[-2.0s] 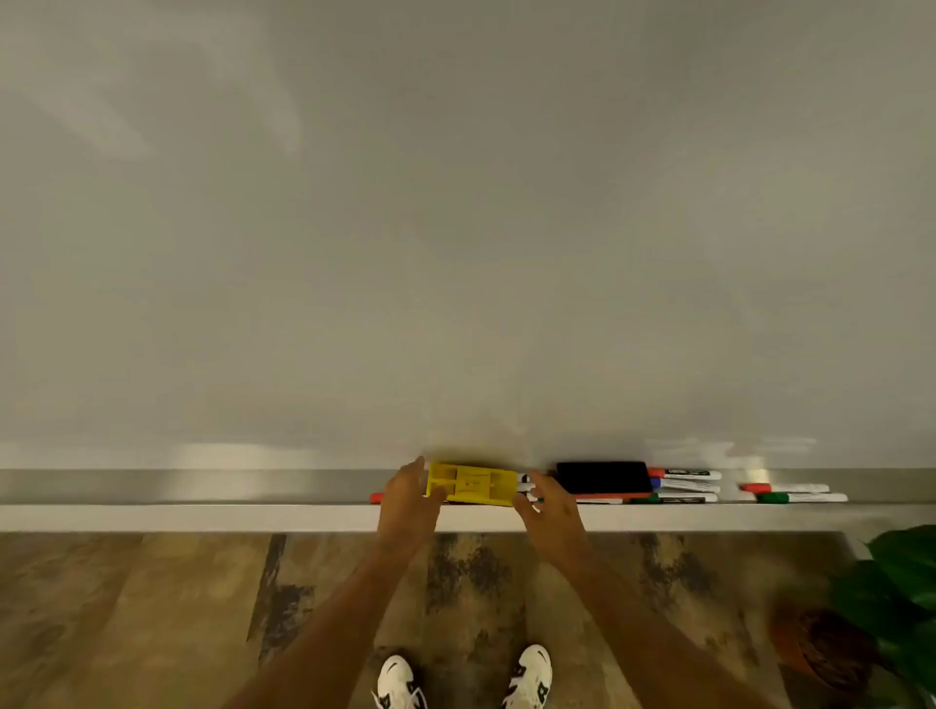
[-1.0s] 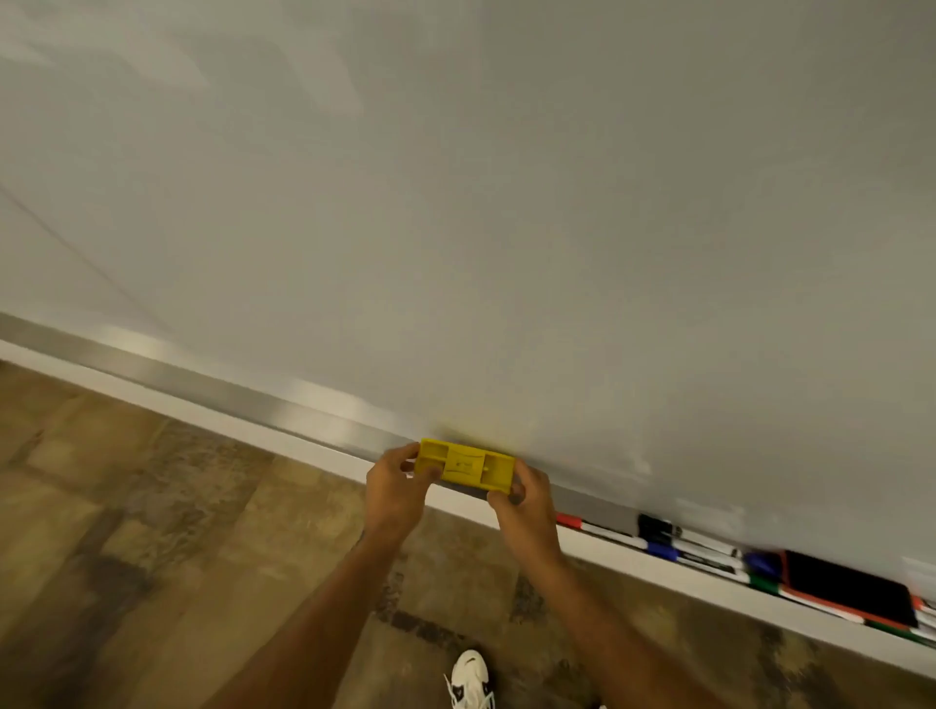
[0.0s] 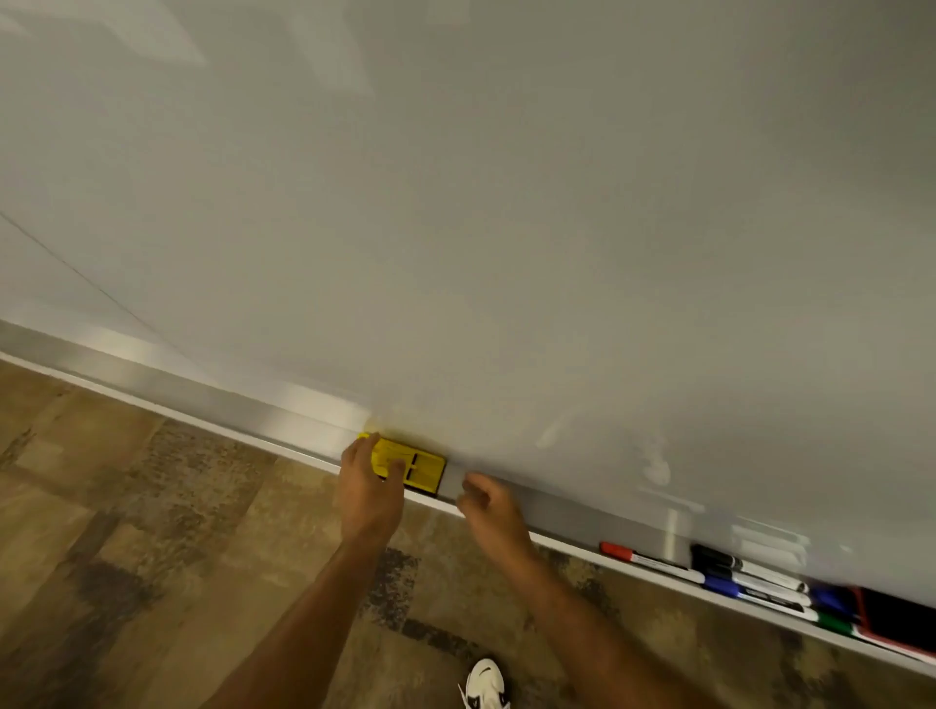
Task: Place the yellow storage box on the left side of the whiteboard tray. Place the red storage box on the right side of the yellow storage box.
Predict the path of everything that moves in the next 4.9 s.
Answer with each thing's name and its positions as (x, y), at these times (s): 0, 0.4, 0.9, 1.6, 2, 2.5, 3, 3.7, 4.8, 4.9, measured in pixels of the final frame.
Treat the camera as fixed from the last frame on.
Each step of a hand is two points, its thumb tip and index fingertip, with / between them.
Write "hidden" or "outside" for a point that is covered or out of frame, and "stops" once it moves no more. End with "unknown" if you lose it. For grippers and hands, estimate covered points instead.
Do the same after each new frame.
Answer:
red storage box with black underside: (899, 621) (899, 621) (899, 621) (900, 619) (825, 586) (675, 544) (522, 505) (468, 485) stops
red-capped marker: (651, 564) (651, 564) (651, 564) (651, 564) (651, 564) (651, 564) (651, 564) (651, 564) (680, 570) (679, 571)
left hand: (397, 460)/(376, 437) (628, 523)/(635, 512) (844, 605)/(841, 583) (864, 613)/(893, 624) (786, 591)/(799, 578) (636, 539)/(636, 533) (476, 510)/(486, 497) (455, 499)/(449, 481) (657, 563)/(679, 568) (653, 560)/(677, 564)
right hand: (461, 494)/(461, 472) (678, 546)/(669, 527) outside outside (933, 628)/outside (756, 582)/(764, 572) (568, 554)/(560, 531) (512, 541)/(511, 506) outside outside

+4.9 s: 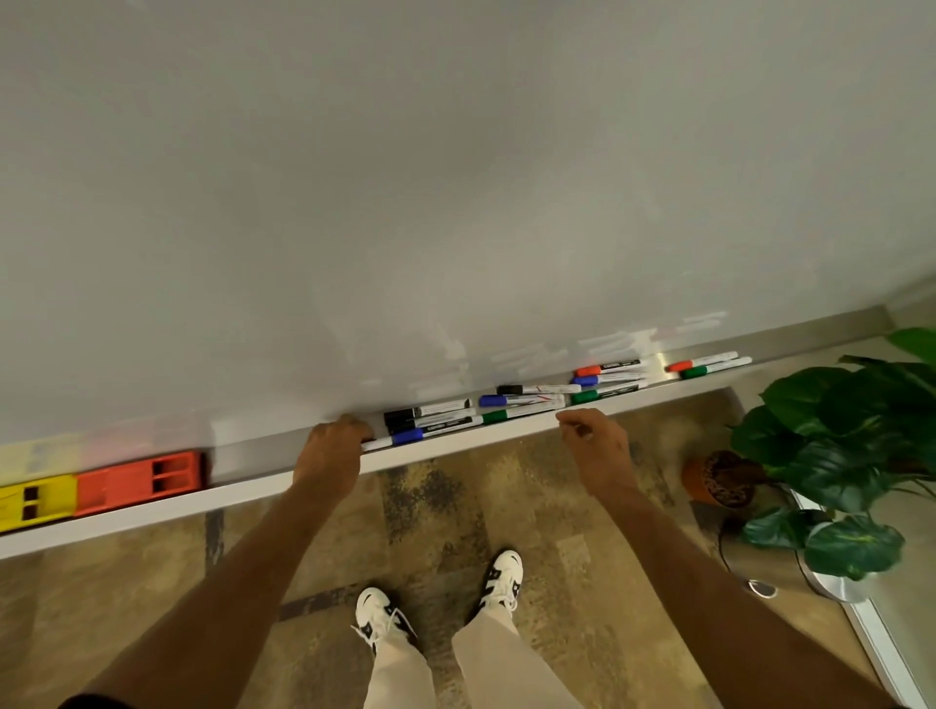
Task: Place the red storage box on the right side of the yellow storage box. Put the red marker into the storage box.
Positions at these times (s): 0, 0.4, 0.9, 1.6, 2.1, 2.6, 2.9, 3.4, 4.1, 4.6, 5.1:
red-capped marker: (367, 446) (426, 427) (525, 429) (510, 425) (472, 439) (457, 459) (469, 456) (465, 457) (319, 479) (117, 533) (80, 525)
red-capped marker: (702, 361) (702, 361) (699, 361) (672, 362) (650, 383) (660, 383) (675, 377) (676, 378) (517, 406) (315, 458) (278, 473)
red-capped marker: (608, 367) (608, 367) (608, 367) (608, 367) (598, 369) (605, 369) (622, 369) (621, 369) (462, 390) (257, 460) (225, 481)
left hand: (341, 449)/(369, 440) (419, 437)/(424, 424) (525, 433)/(519, 420) (503, 431)/(501, 415) (467, 446)/(465, 429) (445, 467)/(450, 450) (457, 465)/(461, 447) (458, 465)/(457, 450) (321, 482)/(325, 469) (135, 552)/(152, 520) (106, 542)/(116, 504)
right hand: (568, 428)/(561, 415) (633, 389)/(630, 379) (691, 361)/(681, 363) (654, 366)/(647, 365) (616, 377)/(612, 367) (626, 369)/(624, 372) (644, 368)/(642, 373) (645, 364)/(644, 370) (482, 394)/(484, 391) (276, 456)/(287, 450) (245, 469)/(255, 465)

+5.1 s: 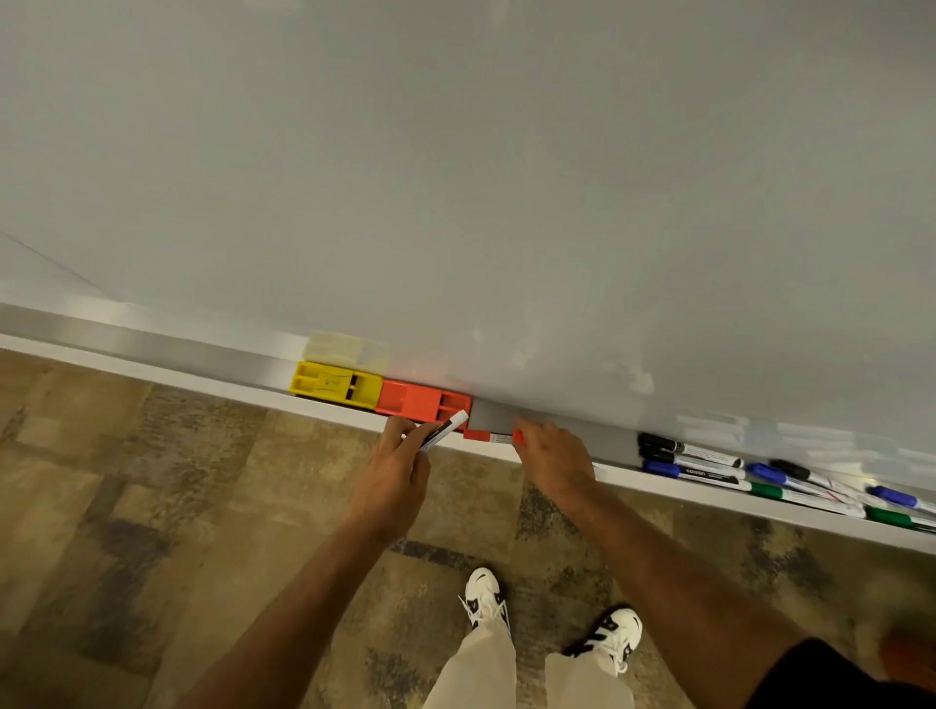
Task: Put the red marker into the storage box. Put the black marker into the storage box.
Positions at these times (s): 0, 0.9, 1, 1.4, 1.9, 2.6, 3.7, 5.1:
red-capped marker: (437, 434) (523, 422) (531, 426) (539, 427) (522, 429) (535, 429) stops
red-capped marker: (547, 452) (605, 468) (627, 475) (663, 491) (628, 464) (513, 415) stops
left hand: (422, 450)/(435, 422) (493, 430)/(524, 410) (499, 430)/(534, 411) (502, 443)/(534, 422) (489, 442)/(516, 420) (419, 473)/(430, 463) (643, 454)/(648, 447) (636, 477)/(656, 451)
right hand: (517, 434)/(520, 433) (558, 447)/(567, 442) (584, 449)/(590, 450) (625, 466)/(620, 467) (596, 450)/(585, 437) (496, 443)/(482, 417) (730, 505)/(726, 484) (796, 526)/(785, 508)

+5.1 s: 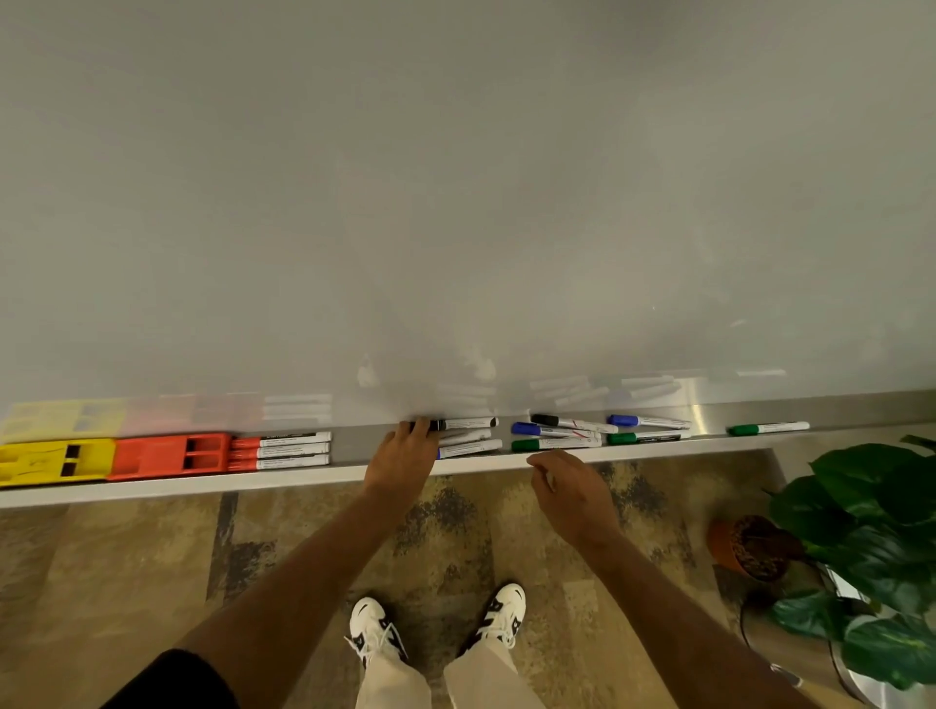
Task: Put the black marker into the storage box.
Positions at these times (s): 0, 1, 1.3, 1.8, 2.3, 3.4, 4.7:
black-capped marker: (450, 439) (408, 436) (320, 468) (273, 512) (318, 477) (481, 466) (215, 484)
black-capped marker: (456, 424) (456, 424) (445, 425) (445, 439) (451, 441) (572, 420) (375, 455)
black-capped marker: (573, 424) (573, 424) (573, 424) (573, 424) (573, 424) (608, 420) (384, 452)
left hand: (414, 466)/(429, 436) (369, 450)/(365, 454) (264, 470)/(286, 456) (222, 483)/(226, 514) (277, 467)/(278, 497) (456, 472)/(469, 462) (180, 505)/(198, 492)
right hand: (537, 471)/(530, 458) (518, 450)/(512, 433) (461, 452)/(452, 428) (456, 459)/(451, 442) (468, 457)/(462, 439) (593, 424)/(582, 417) (381, 457)/(384, 448)

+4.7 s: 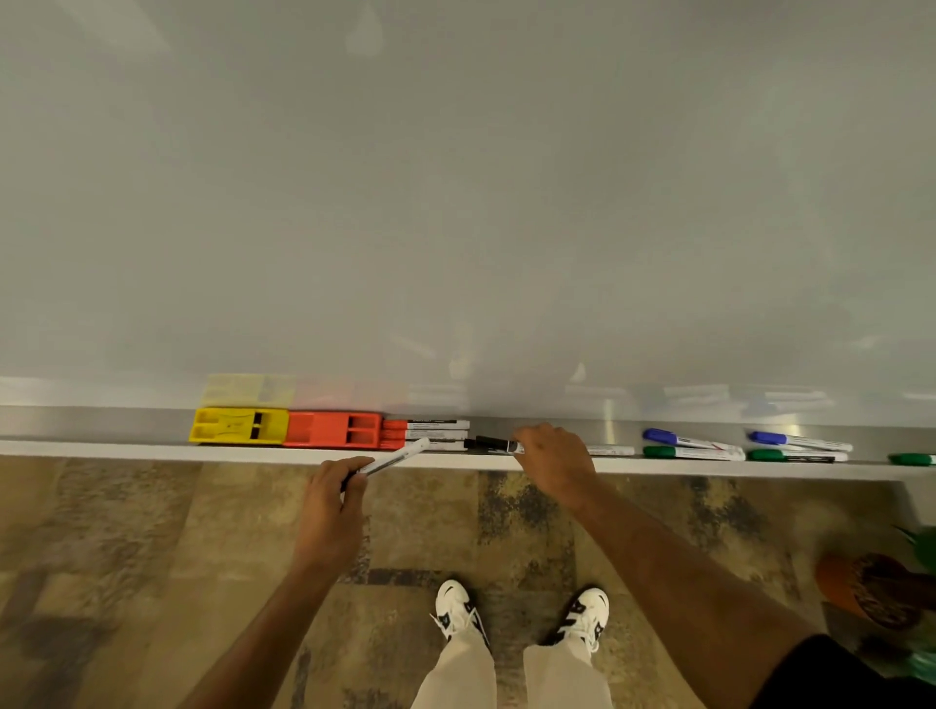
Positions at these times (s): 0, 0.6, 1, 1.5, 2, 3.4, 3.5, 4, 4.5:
black-capped marker: (389, 459) (400, 444) (418, 445) (435, 439) (442, 437) (512, 438) (511, 439) (501, 437) (501, 437)
black-capped marker: (507, 446) (558, 441) (511, 450) stops
black-capped marker: (516, 444) (556, 436) (521, 445) (519, 441) (519, 446) (622, 443) (600, 442) (509, 429) (508, 429)
left hand: (359, 475)/(372, 465) (371, 457)/(383, 444) (390, 455)/(403, 444) (406, 448)/(416, 436) (414, 444)/(425, 432) (484, 467)/(504, 433) (477, 462)/(493, 432) (404, 469)/(412, 448) (413, 477)/(421, 461)
right hand: (520, 449)/(520, 441) (565, 448)/(565, 436) (521, 451)/(522, 444) (516, 446)/(521, 438) (521, 449)/(520, 444) (619, 445)/(612, 432) (598, 449)/(591, 432) (527, 459)/(512, 438) (522, 462)/(507, 440)

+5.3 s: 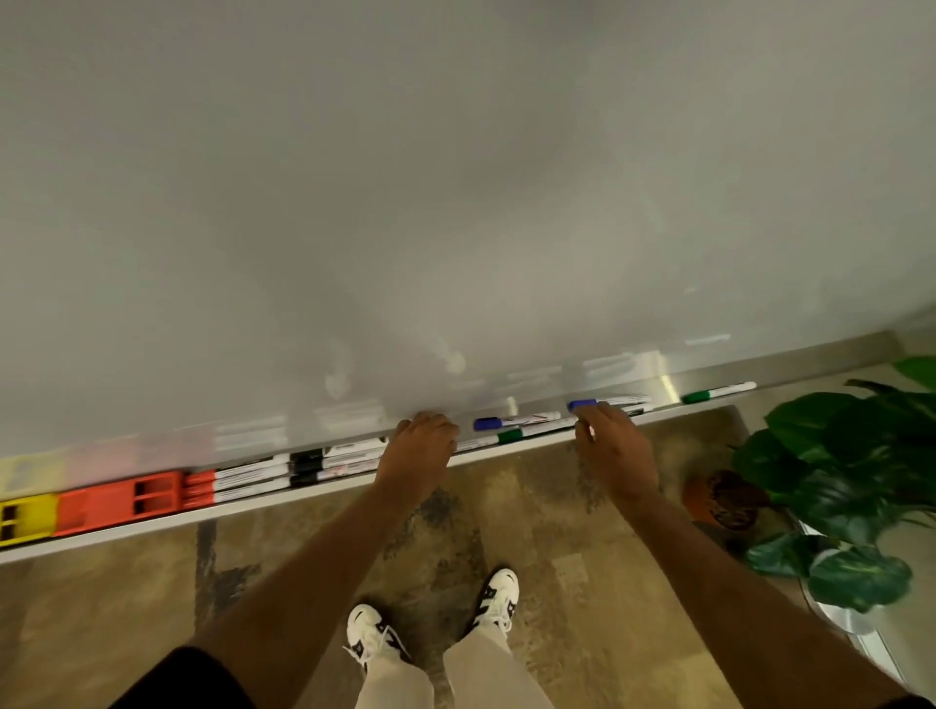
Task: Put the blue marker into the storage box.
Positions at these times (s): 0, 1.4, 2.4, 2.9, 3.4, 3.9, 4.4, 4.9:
blue-capped marker: (459, 444) (455, 440) (514, 449) (450, 475) (364, 501) (325, 499) (325, 488) (361, 460)
blue-capped marker: (516, 420) (514, 416) (602, 400) (570, 404) (472, 436) (423, 456) stops
blue-capped marker: (608, 402) (608, 402) (595, 409) (578, 402) (474, 431) (434, 448) (439, 436) (462, 433)
left hand: (448, 437)/(454, 440) (427, 466)/(431, 445) (482, 460)/(479, 444) (423, 486)/(424, 466) (352, 506)/(358, 484) (316, 507)/(327, 484) (316, 499)/(331, 475) (338, 479)/(356, 449)
right hand: (586, 426)/(580, 414) (535, 437)/(522, 416) (612, 411)/(605, 402) (584, 418)/(577, 401) (488, 436)/(467, 421) (434, 451)/(433, 454) (434, 439)/(432, 427) (463, 442)/(457, 433)

